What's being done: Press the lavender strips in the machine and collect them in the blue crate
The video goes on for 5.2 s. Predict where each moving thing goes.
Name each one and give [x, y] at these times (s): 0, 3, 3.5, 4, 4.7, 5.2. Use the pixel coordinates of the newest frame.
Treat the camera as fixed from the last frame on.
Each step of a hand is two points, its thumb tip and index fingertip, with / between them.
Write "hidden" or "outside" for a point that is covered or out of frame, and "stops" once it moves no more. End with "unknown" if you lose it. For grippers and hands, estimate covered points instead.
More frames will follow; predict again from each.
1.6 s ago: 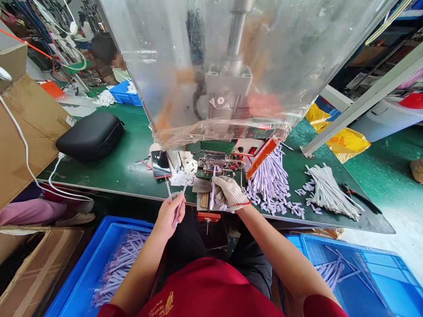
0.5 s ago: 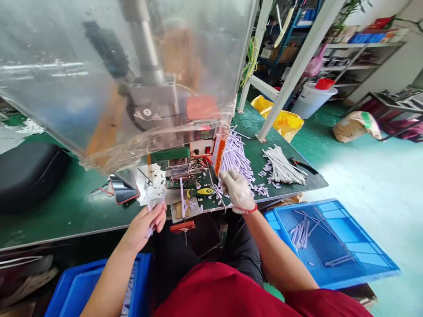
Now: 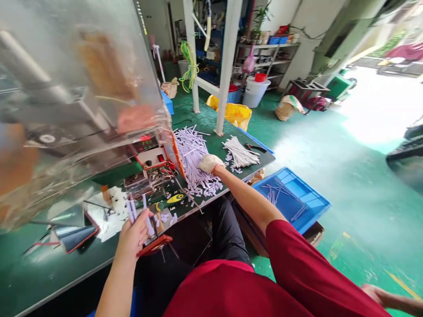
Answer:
lavender strip: [147, 216] hidden hidden [89, 302] [142, 316] outside
left hand: [151, 207]/[152, 214] outside [98, 221]/[102, 214] outside [115, 307]/[126, 291] outside/[114, 303]

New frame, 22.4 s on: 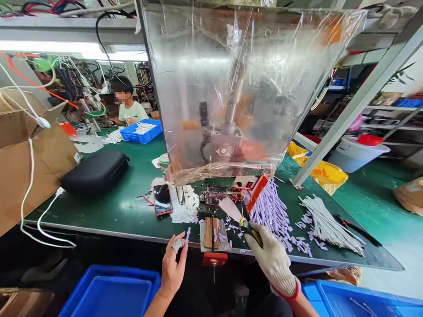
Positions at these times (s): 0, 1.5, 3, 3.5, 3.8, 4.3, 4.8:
yellow-handled scraper: [242, 221] [214, 223] [221, 228] [229, 226] stops
lavender strip: [187, 237] [208, 227] [220, 227] [222, 226] [220, 224] [196, 238] [192, 243]
lavender strip: hidden hidden hidden hidden hidden [249, 235] [219, 221]
left hand: [184, 245]/[186, 239] [212, 231]/[205, 237] [215, 223]/[215, 222] [227, 216]/[222, 223] [225, 213]/[221, 222] [200, 225]/[198, 234] [194, 230]/[193, 241]
right hand: [249, 233]/[249, 225] [220, 220]/[218, 227] [228, 214]/[229, 224] [281, 209]/[281, 215] [278, 204]/[280, 203] [247, 223]/[249, 234] [218, 216]/[221, 223]

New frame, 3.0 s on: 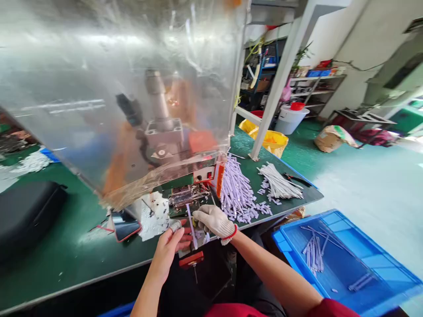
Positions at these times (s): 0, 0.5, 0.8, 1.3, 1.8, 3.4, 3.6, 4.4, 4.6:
yellow-handled scraper: [197, 224] [205, 218] stops
lavender strip: [192, 226] [194, 225] [190, 225] [166, 252] [163, 259] [182, 217] [180, 229] [160, 258] [161, 257]
lavender strip: hidden hidden hidden [218, 225] [190, 221] [193, 225] [172, 226] [150, 259] [151, 257]
lavender strip: hidden hidden hidden hidden hidden hidden [244, 179] [189, 223] [189, 224]
left hand: [185, 226]/[187, 222] [196, 213]/[195, 221] [192, 212]/[192, 221] [167, 236]/[168, 246] [163, 244]/[165, 255] [197, 214]/[195, 222] [184, 219]/[183, 230] [163, 245]/[165, 260] [164, 245]/[166, 259]
right hand: [196, 211]/[200, 220] [245, 185]/[246, 189] [241, 182]/[243, 180] [213, 215]/[218, 223] [187, 217]/[192, 222] [236, 182]/[238, 188] [243, 184]/[245, 193] [186, 214]/[192, 225] [186, 213]/[192, 225]

